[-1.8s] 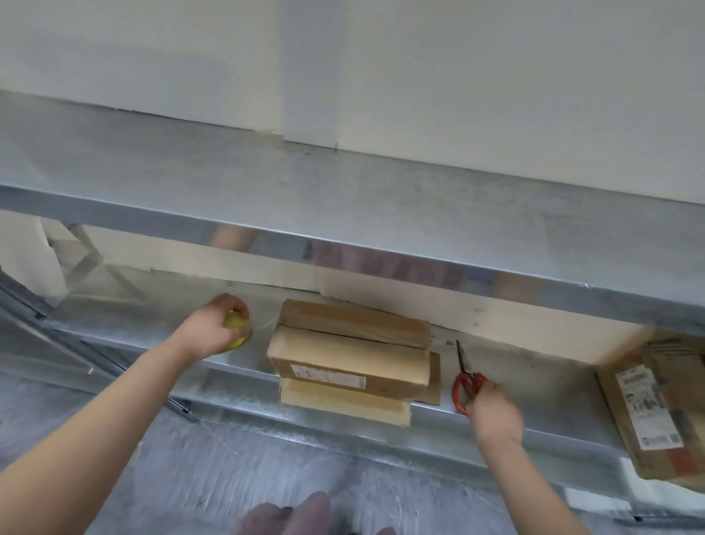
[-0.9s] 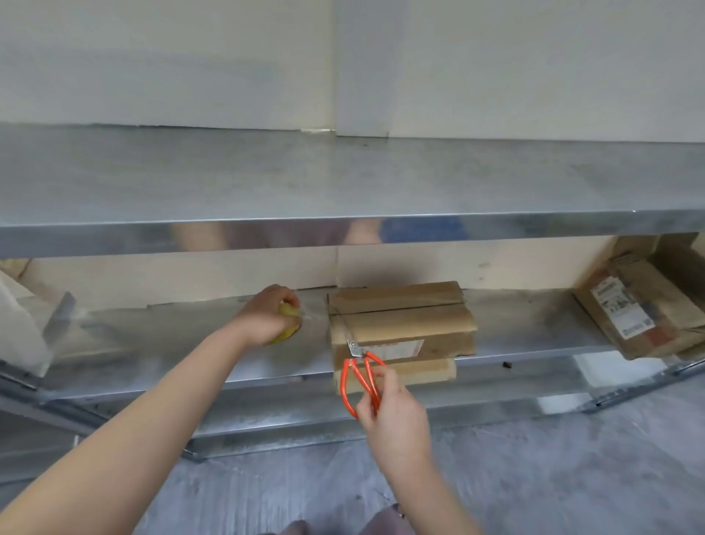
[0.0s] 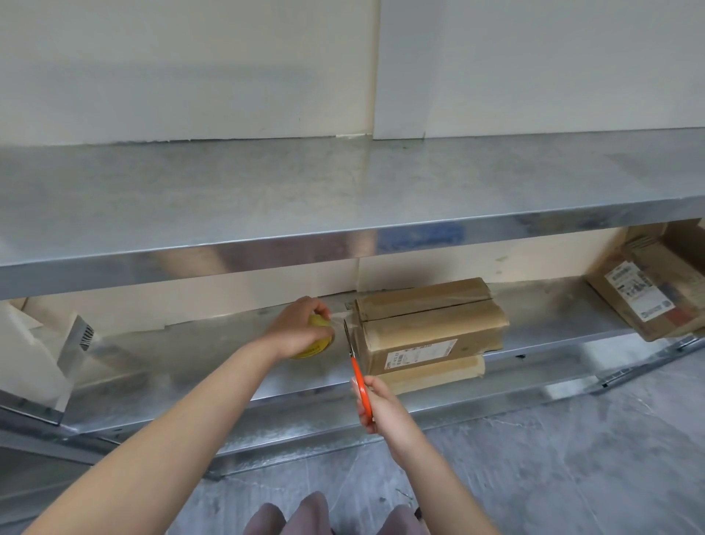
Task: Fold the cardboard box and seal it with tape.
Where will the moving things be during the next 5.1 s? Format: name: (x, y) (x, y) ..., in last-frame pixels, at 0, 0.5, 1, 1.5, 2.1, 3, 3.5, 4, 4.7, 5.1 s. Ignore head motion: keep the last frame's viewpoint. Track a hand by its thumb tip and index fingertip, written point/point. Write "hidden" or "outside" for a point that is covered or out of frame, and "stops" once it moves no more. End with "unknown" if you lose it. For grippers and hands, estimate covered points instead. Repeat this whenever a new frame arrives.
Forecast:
yellowish roll of clear tape: (315, 335) (315, 331) (318, 329) (319, 331) (320, 333) (299, 324) (278, 343) (280, 354) (242, 366) (257, 373)
red-handled scissors: (358, 373) (357, 379) (476, 354) (516, 311) (506, 308) (515, 317) stops
left hand: (331, 329)/(330, 316) (330, 329)/(328, 315) (331, 327)/(327, 315) (333, 328)/(326, 316) (334, 324)/(328, 313) (308, 334)/(308, 324) (289, 345)/(290, 338) (293, 361)/(295, 345) (280, 395)/(262, 360) (284, 385)/(268, 365)
right hand: (354, 385)/(348, 386) (352, 392)/(360, 384) (478, 370)/(485, 345) (525, 323)/(531, 308) (516, 323)/(512, 309) (366, 342)/(363, 324) (344, 341)/(344, 323) (297, 348)/(304, 348) (291, 378)/(292, 379) (295, 379)/(306, 362)

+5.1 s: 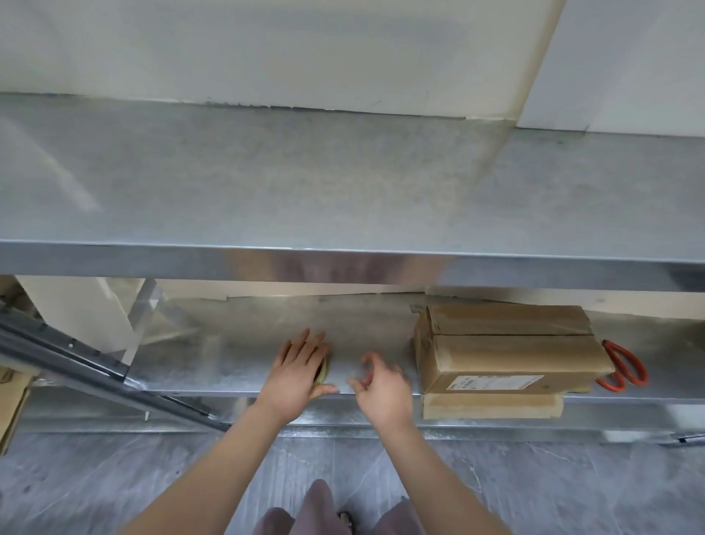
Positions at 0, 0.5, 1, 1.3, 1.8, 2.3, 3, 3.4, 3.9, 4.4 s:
brown cardboard box: (507, 353) (507, 353) (507, 353) (507, 353) (510, 355) (507, 363) (510, 379) (502, 382) (486, 366) (461, 349)
left hand: (339, 386)/(323, 358) (345, 388)/(332, 347) (451, 395)/(440, 336) (496, 377)/(464, 321) (497, 361)/(452, 322) (486, 374)/(454, 309) (488, 432)/(436, 333) (470, 452)/(431, 361) (441, 433)/(443, 376) (454, 440)/(451, 376)
right hand: (350, 380)/(363, 364) (352, 384)/(363, 350) (531, 399)/(528, 358) (594, 359)/(588, 335) (581, 358)/(574, 328) (573, 379)/(582, 348) (495, 431)/(556, 399) (470, 460)/(541, 398) (472, 464)/(518, 388) (477, 454)/(501, 365)

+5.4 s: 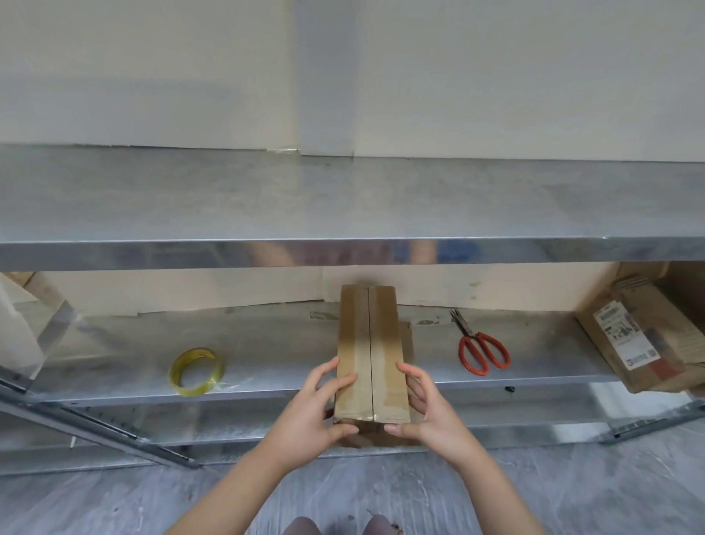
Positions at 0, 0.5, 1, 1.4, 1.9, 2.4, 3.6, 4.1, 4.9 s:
yellowish roll of clear tape: (196, 372) (196, 372) (196, 372) (196, 372) (196, 372) (188, 370) (287, 459) (286, 429) (277, 425)
left hand: (359, 427)/(358, 373) (358, 425)/(359, 371) (352, 435)/(337, 365) (223, 439)/(219, 385) (188, 413)/(193, 391) (177, 386)/(185, 381) (306, 471)/(305, 441) (304, 444)/(303, 419) (300, 441)/(291, 426)
right hand: (385, 437)/(394, 371) (381, 431)/(393, 362) (368, 424)/(376, 361) (238, 417)/(250, 385) (244, 383)/(244, 369) (237, 378)/(235, 378) (391, 431)/(398, 445) (371, 471)/(382, 491) (381, 458)/(386, 473)

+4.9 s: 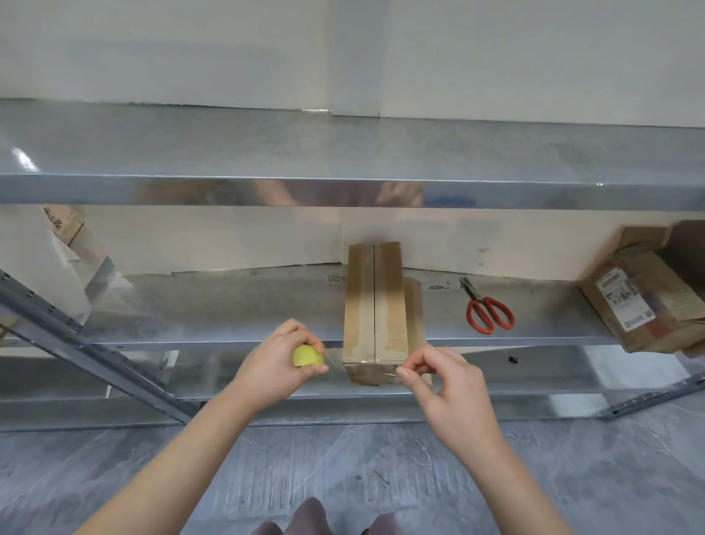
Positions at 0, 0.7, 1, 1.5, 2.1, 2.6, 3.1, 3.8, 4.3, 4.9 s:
brown cardboard box: (378, 309) (378, 309) (378, 309) (384, 312) (392, 292) (390, 290) (387, 291) (377, 308) stops
yellowish roll of clear tape: (306, 356) (317, 362) (330, 360) (326, 356) (329, 350) (328, 338) (309, 353) (313, 340) (302, 357) (306, 351)
red-handled scissors: (485, 308) (485, 308) (485, 308) (485, 308) (485, 308) (485, 308) (485, 308) (485, 308) (484, 305) (472, 341)
left hand: (327, 367)/(320, 355) (337, 372)/(330, 358) (349, 367)/(351, 329) (345, 363)/(347, 328) (345, 362)/(345, 341) (341, 348)/(345, 329) (331, 357)/(328, 336) (327, 351)/(325, 337) (323, 370)/(315, 356) (324, 366)/(318, 352)
right hand: (401, 373)/(406, 381) (416, 356)/(418, 363) (419, 358)/(418, 357) (395, 386)/(407, 340) (395, 352)/(409, 310) (393, 350)/(409, 309) (389, 345)/(405, 306) (468, 330)/(471, 307) (482, 322)/(484, 304) (471, 367)/(488, 358)

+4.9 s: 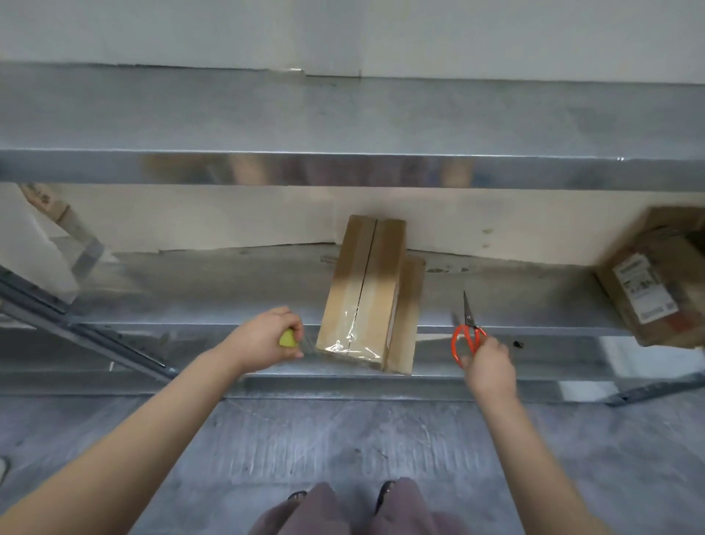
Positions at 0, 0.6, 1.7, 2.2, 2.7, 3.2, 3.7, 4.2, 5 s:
yellowish roll of clear tape: (286, 339) (269, 351) (273, 355) (273, 351) (283, 343) (288, 344) (284, 347) (271, 346) (253, 335)
red-handled scissors: (468, 331) (324, 426) (306, 410) (338, 432) (457, 361) (446, 302) stops
left hand: (303, 355)/(296, 341) (288, 364)/(285, 348) (291, 337)/(290, 343) (289, 336)/(287, 341) (294, 333)/(293, 340) (298, 333)/(299, 337) (297, 334)/(299, 340) (287, 338)/(283, 340) (264, 339)/(268, 332)
right hand: (465, 358)/(484, 349) (307, 451)/(327, 435) (300, 424)/(297, 422) (314, 456)/(349, 421) (438, 378)/(471, 358) (437, 323)/(457, 300) (354, 358)/(384, 322) (357, 342)/(377, 308) (325, 336)/(320, 308)

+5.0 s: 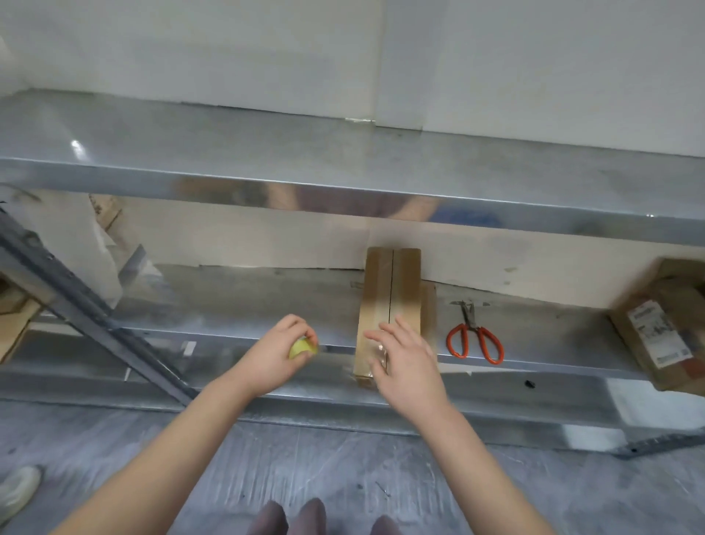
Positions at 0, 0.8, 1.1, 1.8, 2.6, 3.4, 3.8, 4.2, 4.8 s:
yellowish roll of clear tape: (302, 349) (239, 354) (197, 322) (221, 310) (228, 316) stops
left hand: (310, 354)/(315, 346) (253, 369)/(256, 334) (196, 352)/(192, 345) (222, 343)/(223, 319) (236, 337)/(238, 304) (350, 387)/(342, 339) (355, 391)/(344, 353) (370, 380)/(361, 348) (374, 362)/(378, 331)
right hand: (371, 353)/(365, 328) (259, 343)/(264, 347) (212, 334)/(219, 339) (263, 325)/(267, 332) (260, 321)/(286, 304) (360, 377)/(368, 343) (408, 388)/(419, 353) (403, 383)/(423, 348) (409, 374)/(416, 335)

